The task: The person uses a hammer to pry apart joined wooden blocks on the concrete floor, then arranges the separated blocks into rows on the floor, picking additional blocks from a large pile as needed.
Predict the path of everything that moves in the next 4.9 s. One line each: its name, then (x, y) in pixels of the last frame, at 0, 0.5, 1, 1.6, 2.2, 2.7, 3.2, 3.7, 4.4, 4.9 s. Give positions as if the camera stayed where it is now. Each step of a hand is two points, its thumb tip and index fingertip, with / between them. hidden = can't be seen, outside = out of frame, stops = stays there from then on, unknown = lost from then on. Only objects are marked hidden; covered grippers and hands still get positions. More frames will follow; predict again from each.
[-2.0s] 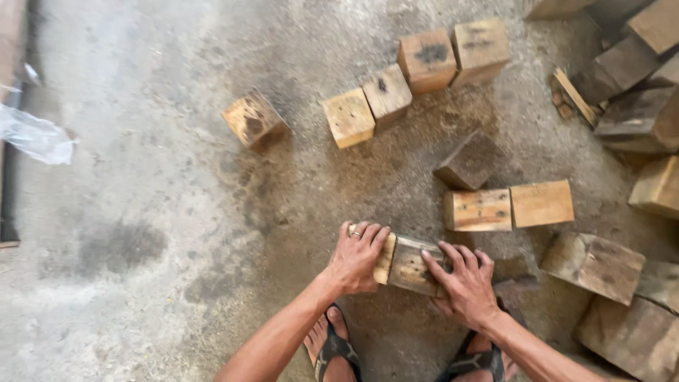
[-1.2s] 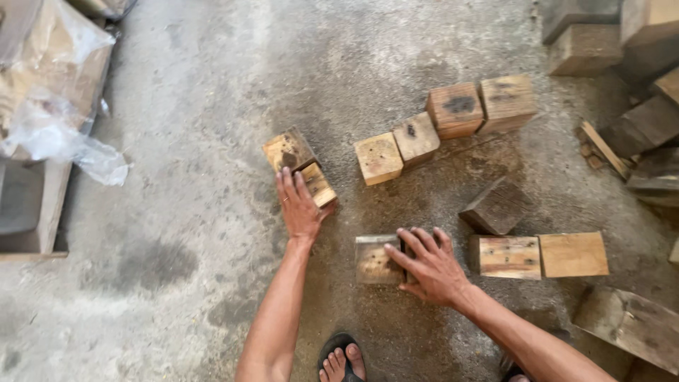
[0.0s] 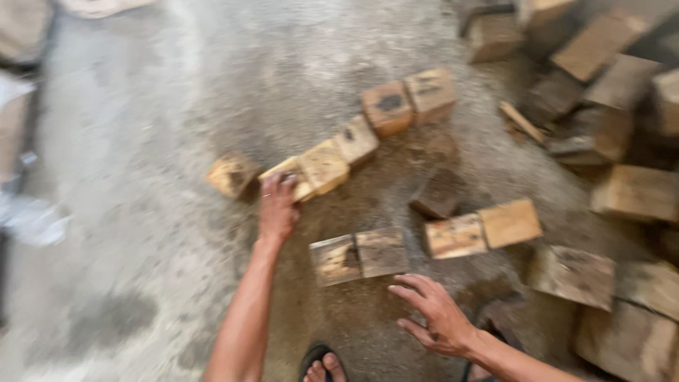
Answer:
tan wooden block with black stain: (335, 260) (335, 260) (335, 260) (335, 260) (335, 260) (335, 260) (335, 260) (335, 260) (335, 260) (330, 277)
dark weathered wooden block: (438, 193) (438, 193) (401, 183) (387, 190) (256, 203) (264, 198) (276, 262) (304, 268) (328, 338) (446, 315)
left hand: (294, 203)/(292, 177) (417, 271)/(396, 214) (397, 187)/(375, 158) (377, 224)/(367, 165) (267, 224)/(239, 190) (271, 223)/(258, 189) (273, 290)/(262, 239) (303, 296)/(297, 246) outside/(326, 314) (397, 293)/(361, 235)
right hand: (402, 324)/(393, 288) (437, 322)/(433, 300) (430, 345)/(423, 320) (435, 334)/(427, 311) (432, 319)/(425, 298) (421, 325)/(408, 305) (430, 324)/(424, 301) (418, 319)/(410, 294) outside/(394, 309) (455, 348)/(453, 284)

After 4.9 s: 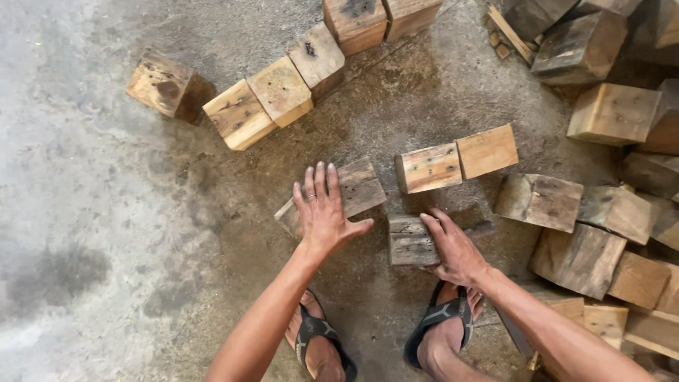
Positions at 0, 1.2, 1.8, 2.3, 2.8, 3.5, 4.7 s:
tan wooden block with black stain: (298, 214) (306, 213) (347, 254) (347, 227) (348, 232) (347, 232) (212, 215)
gray-brown wooden block: (358, 187) (357, 215) (350, 175) stops
dark weathered wooden block: (415, 241) (402, 223) (400, 254) (389, 227) (387, 232) (392, 229) (254, 185)
left hand: (368, 225)/(329, 168) (321, 246)/(308, 182) (332, 277)/(345, 230) (335, 253)/(346, 201) (335, 254)/(346, 203) (365, 263)/(363, 203) (259, 222)/(215, 176)
right hand: (422, 269)/(422, 212) (407, 253)/(416, 197) (425, 276)/(408, 229) (404, 251)/(401, 197) (397, 256)/(398, 198) (398, 259)/(414, 205) (378, 270)/(374, 218)

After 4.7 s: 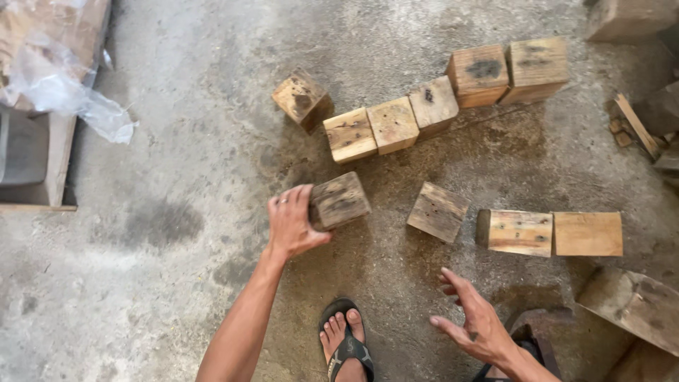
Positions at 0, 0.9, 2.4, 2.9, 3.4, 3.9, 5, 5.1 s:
tan wooden block with black stain: (297, 215) (320, 195) hidden hidden hidden hidden (313, 205) (313, 205)
gray-brown wooden block: (437, 211) (437, 211) (437, 211) (437, 211) hidden hidden (478, 209) (479, 209)
dark weathered wooden block: (339, 201) (359, 187) hidden (364, 186) stops
left hand: (332, 235)/(310, 184) (346, 219)/(331, 171) (423, 220)/(439, 208) (422, 250)/(453, 206) (427, 218)/(442, 210) (428, 216)/(442, 211) (437, 257)/(458, 198) (444, 254)/(460, 192)
right hand: (433, 320)/(442, 267) (441, 336)/(436, 300) outside outside outside outside outside outside

